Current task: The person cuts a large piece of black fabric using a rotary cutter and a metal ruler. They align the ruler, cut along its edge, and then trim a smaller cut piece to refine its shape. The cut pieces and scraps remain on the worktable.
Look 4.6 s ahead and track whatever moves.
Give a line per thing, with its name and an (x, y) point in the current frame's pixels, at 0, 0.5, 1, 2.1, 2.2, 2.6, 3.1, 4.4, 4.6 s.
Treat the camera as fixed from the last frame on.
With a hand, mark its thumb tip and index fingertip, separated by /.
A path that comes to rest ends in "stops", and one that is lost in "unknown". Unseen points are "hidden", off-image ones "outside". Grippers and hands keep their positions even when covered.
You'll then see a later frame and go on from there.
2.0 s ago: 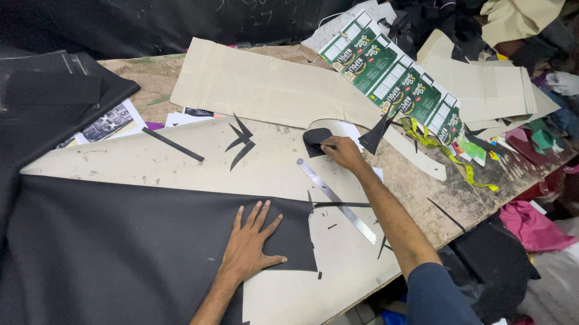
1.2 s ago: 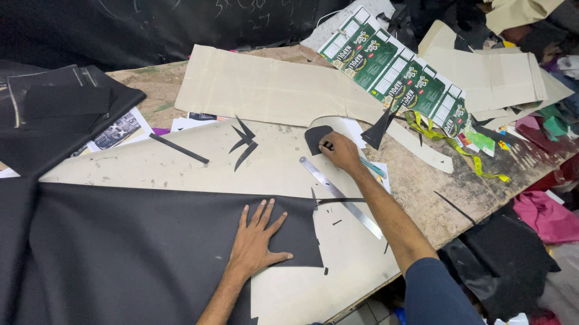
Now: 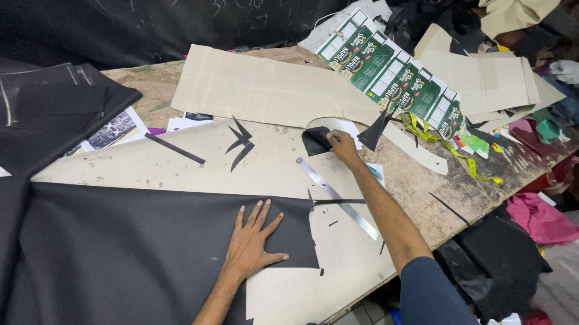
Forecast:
rounded black fabric piece: (318, 139) (284, 244) (295, 258) (300, 258) stops
left hand: (289, 262)/(282, 214) (286, 264)/(282, 220) (281, 253)/(276, 240) (289, 246)/(284, 245) (289, 246)/(284, 245) (290, 246)/(285, 245) (285, 243)/(280, 231) (298, 247)/(292, 243) (297, 245)/(291, 242)
right hand: (328, 135)/(327, 138) (299, 243)/(301, 236) (320, 286)/(313, 274) (331, 286)/(324, 273) (331, 287)/(324, 274) (330, 289)/(321, 272) (330, 285)/(324, 274) (324, 292)/(317, 278) (333, 292)/(325, 278)

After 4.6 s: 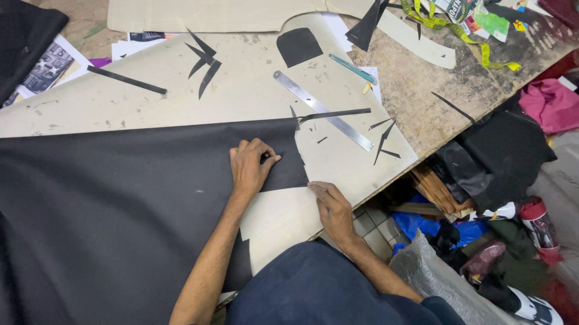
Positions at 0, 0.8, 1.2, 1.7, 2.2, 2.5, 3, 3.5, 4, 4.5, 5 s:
teal utility knife: (353, 69) (353, 69) (353, 69) (353, 69) (353, 69) (353, 69) (346, 68) (343, 135) (299, 169) (309, 210) (339, 186)
left hand: (279, 157)/(273, 156) (281, 158)/(274, 155) (281, 158)/(275, 155) (281, 160)/(277, 152) (288, 183)/(290, 157) (286, 181)/(294, 156) (300, 181)/(295, 159) (300, 179)/(295, 157) (293, 182)/(290, 159) (295, 182)/(293, 157) (298, 183)/(295, 159)
right hand: (319, 196)/(309, 185) (312, 199)/(300, 185) (308, 199)/(296, 184) (310, 200)/(299, 183) (320, 208)/(301, 185) (340, 173)/(328, 160) (349, 74)/(351, 66) (347, 141)/(345, 129) (300, 180)/(308, 177) (311, 217)/(314, 215) (343, 187)/(344, 186)

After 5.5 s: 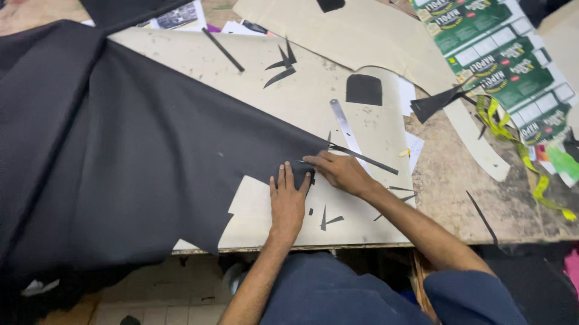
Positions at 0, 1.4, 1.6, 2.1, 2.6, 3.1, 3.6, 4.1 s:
teal utility knife: (312, 162) (293, 136) (290, 137) (281, 133) (278, 136) (281, 143) (297, 153) (315, 165)
left hand: (297, 193)/(306, 172) (292, 193)/(301, 176) (293, 195)/(302, 181) (299, 193)/(305, 190) (299, 190)/(304, 189) (300, 189)/(304, 187) (298, 190)/(301, 186) (296, 192)/(300, 186)
right hand: (319, 170)/(309, 157) (299, 147)/(292, 141) (299, 152)/(292, 145) (297, 151)/(287, 145) (296, 155)/(285, 150) (303, 159)/(287, 155) (320, 169)/(297, 161) (334, 184)/(314, 171)

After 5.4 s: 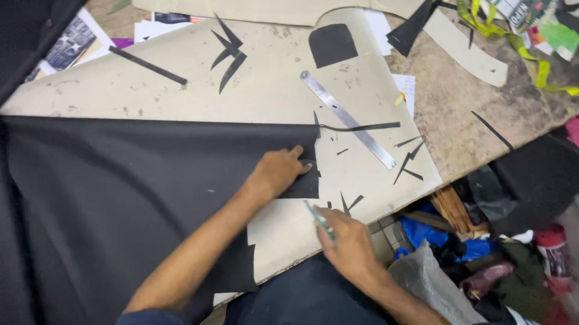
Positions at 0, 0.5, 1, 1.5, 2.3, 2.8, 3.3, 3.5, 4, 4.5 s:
rounded black fabric piece: (298, 181) (298, 181) (298, 181) (284, 174) (371, 90) (364, 82) stops
rounded black fabric piece: hidden hidden hidden outside outside outside outside outside outside (283, 136)
teal utility knife: (320, 221) (264, 184) (271, 239) (301, 168) (390, 84) (357, 55) (296, 36) outside outside (313, 116)
left hand: (304, 171)/(302, 162) (272, 167)/(293, 166) (289, 167)/(286, 162) (270, 157)/(275, 137) (284, 145)/(280, 125) (285, 141)/(285, 118) (281, 140)/(281, 118) (281, 142)/(281, 121) (272, 140)/(272, 131) (264, 149)/(265, 137)
right hand: (321, 220)/(319, 203) (260, 185)/(265, 171) (271, 240)/(272, 230) (298, 177)/(309, 169) (381, 94)/(397, 76) (361, 61)/(355, 49) (306, 39)/(293, 24) outside outside (290, 126)/(300, 123)

